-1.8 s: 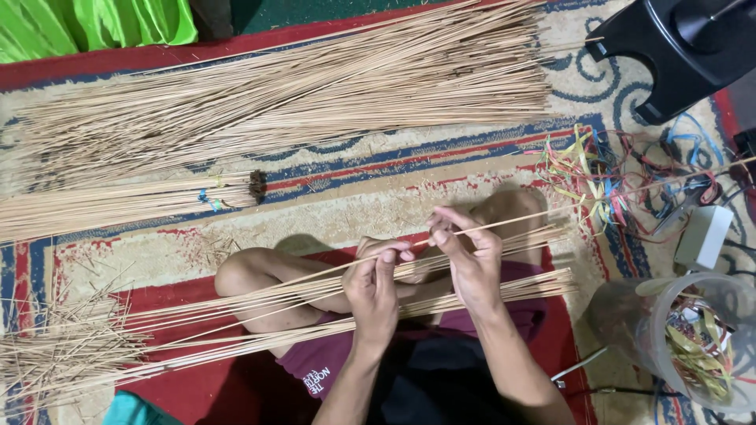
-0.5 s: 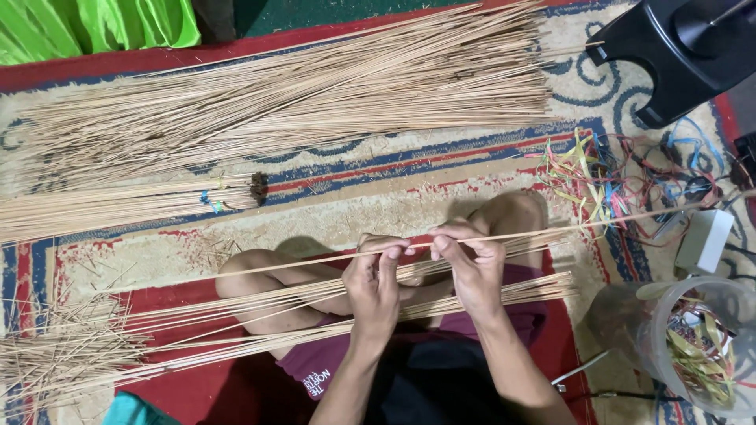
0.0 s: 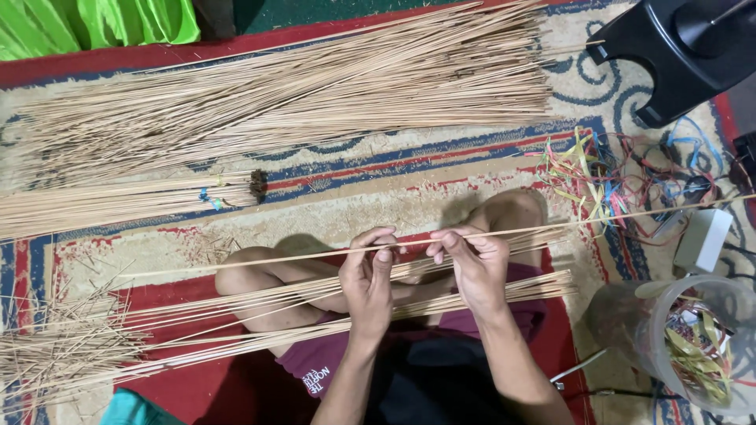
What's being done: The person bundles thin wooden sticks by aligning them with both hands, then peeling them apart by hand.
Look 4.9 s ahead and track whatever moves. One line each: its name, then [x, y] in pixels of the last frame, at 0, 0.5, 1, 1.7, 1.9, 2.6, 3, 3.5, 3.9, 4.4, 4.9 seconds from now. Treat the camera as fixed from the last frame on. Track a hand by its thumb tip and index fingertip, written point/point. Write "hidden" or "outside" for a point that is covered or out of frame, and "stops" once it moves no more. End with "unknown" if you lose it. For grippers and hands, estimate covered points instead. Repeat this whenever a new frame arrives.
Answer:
long thin wooden stick: [430, 241] [428, 243] [426, 246] [422, 248] [421, 248] [421, 242] [411, 242] [401, 243] [394, 250] [388, 256] [375, 254]
left hand: [381, 245]/[395, 237] [390, 241]/[400, 257] [388, 242]/[402, 238] [389, 248]/[402, 258] [390, 247]/[406, 247] [383, 240]/[398, 247] [387, 242]/[397, 251] [392, 239]/[407, 244] [393, 244]/[409, 249] [399, 253]/[417, 253] [384, 247]/[402, 248]
right hand: [444, 235]/[431, 236] [438, 238]/[430, 241] [444, 244]/[431, 246] [446, 240]/[436, 241] [442, 242]/[431, 244] [454, 232]/[439, 227] [444, 230]/[436, 228] [437, 236]/[429, 238] [438, 243]/[428, 237] [438, 238]/[427, 248] [427, 253]/[417, 244]

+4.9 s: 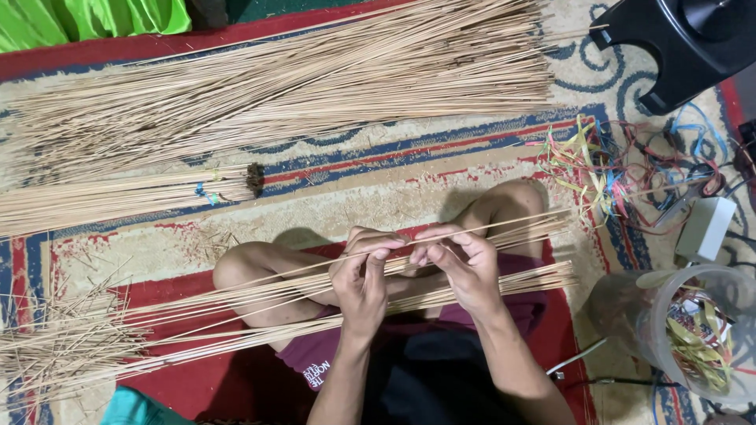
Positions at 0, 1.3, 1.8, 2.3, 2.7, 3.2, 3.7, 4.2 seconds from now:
long thin wooden stick: [373, 249] [361, 261] [357, 265] [364, 266] [388, 255] stops
left hand: [382, 242]/[401, 244] [383, 250]/[403, 247] [385, 254]/[403, 249] [393, 254]/[410, 250] [389, 250]/[408, 247] [388, 250]/[405, 248] [398, 259]/[417, 250] [388, 255]/[407, 252]
right hand: [426, 248]/[416, 238] [429, 241]/[420, 236] [424, 238]/[419, 236] [433, 239]/[438, 246] [429, 242]/[437, 250] [427, 245]/[421, 238] [433, 241]/[435, 243] [435, 240]/[435, 241]

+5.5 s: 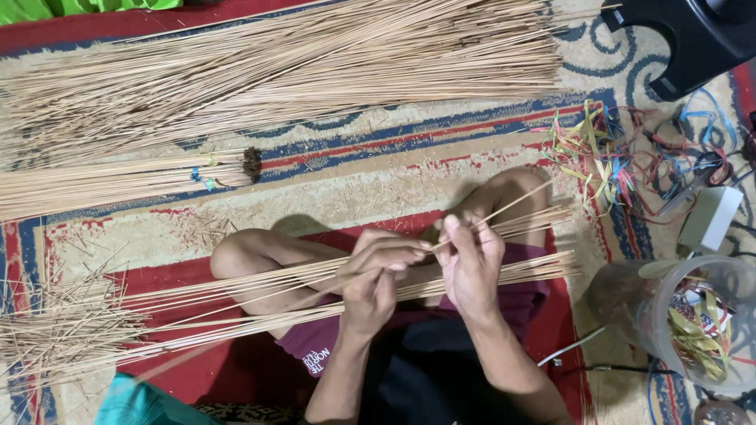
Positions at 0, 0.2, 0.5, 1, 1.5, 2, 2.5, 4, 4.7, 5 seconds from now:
long thin wooden stick: [408, 260] [408, 249] [411, 261] [408, 246] [407, 243] [413, 258] [412, 243] [418, 242] [431, 243] [436, 241]
left hand: [399, 255]/[416, 263] [395, 250]/[416, 252] [408, 261]/[433, 262] [408, 245]/[409, 247] [392, 236]/[400, 243] [422, 249]/[429, 254] [389, 236]/[397, 242] [396, 238]/[404, 244] [423, 245]/[424, 231] [427, 246]/[431, 247]
right hand: [452, 217]/[447, 224] [474, 212]/[436, 235] [443, 224]/[444, 237] [444, 229]/[423, 247] [426, 243]/[422, 240] [451, 224]/[446, 244] [433, 252]/[432, 232] [468, 237]/[436, 229] [456, 248]/[444, 241] [445, 242]/[437, 241]

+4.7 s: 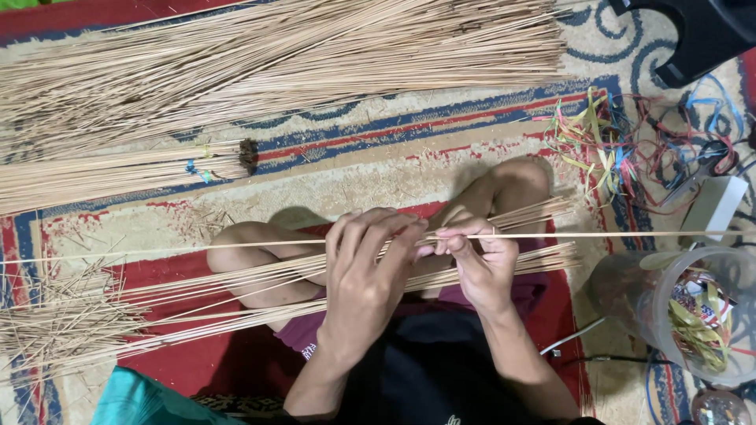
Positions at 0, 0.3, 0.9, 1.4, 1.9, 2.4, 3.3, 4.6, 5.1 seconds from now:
long thin wooden stick: [428, 237] [432, 236] [438, 228] [438, 225] [437, 222] [439, 221] [443, 227] [459, 211] [457, 222]
left hand: [419, 239]/[419, 225] [423, 241]/[427, 242] [421, 231]/[427, 230] [367, 217]/[370, 215] [407, 230]/[404, 227] [375, 215]/[374, 220] [397, 217]/[394, 240] [331, 207]/[328, 187] [389, 230]/[392, 235]
right hand: [453, 242]/[440, 235] [442, 236]/[434, 235] [452, 225]/[450, 227] [460, 223]/[458, 223] [465, 216]/[464, 218] [455, 217]/[453, 220] [453, 223]/[451, 225] [490, 203]/[487, 206] [442, 219]/[432, 220]

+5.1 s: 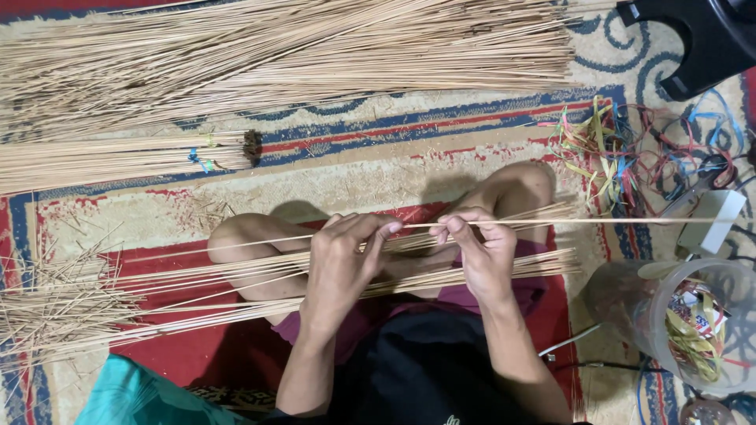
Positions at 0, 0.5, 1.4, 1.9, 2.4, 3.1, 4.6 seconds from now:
long thin wooden stick: [465, 223] [472, 218] [477, 219] [487, 220] [487, 221] [517, 224] [551, 236]
left hand: [398, 227]/[400, 232] [273, 184]/[280, 185] [386, 228]/[384, 231] [364, 210]/[376, 203] [381, 234]/[374, 240] [402, 234]/[396, 238] [425, 245]/[423, 253]
right hand: [450, 219]/[439, 220] [480, 213]/[470, 217] [476, 214]/[464, 217] [480, 217]/[461, 221] [456, 222]/[456, 213] [433, 238]/[432, 226] [443, 235]/[437, 255]

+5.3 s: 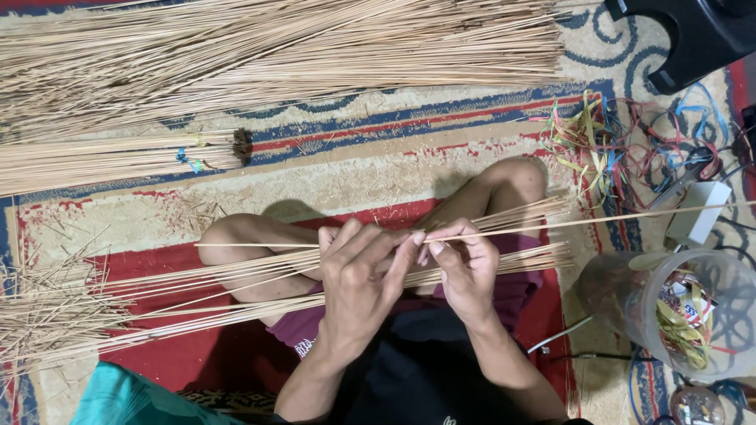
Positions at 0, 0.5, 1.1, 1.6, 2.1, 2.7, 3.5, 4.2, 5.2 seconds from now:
long thin wooden stick: [541, 227] [510, 218] [501, 224] [492, 218] [493, 226] [485, 203] [494, 210] [494, 200] [513, 214]
left hand: [419, 238]/[414, 241] [414, 248]/[420, 234] [392, 239]/[400, 236] [415, 250]/[420, 248] [392, 239]/[393, 235] [388, 244]/[405, 241] [351, 235]/[360, 242] [370, 251]/[362, 226] [406, 244]/[405, 238]
right hand: [434, 243]/[429, 241] [446, 233]/[439, 236] [433, 237]/[431, 232] [450, 224]/[450, 237] [449, 234]/[440, 223] [430, 227]/[426, 234] [471, 222]/[470, 229] [468, 209]/[461, 205] [447, 227]/[438, 222]

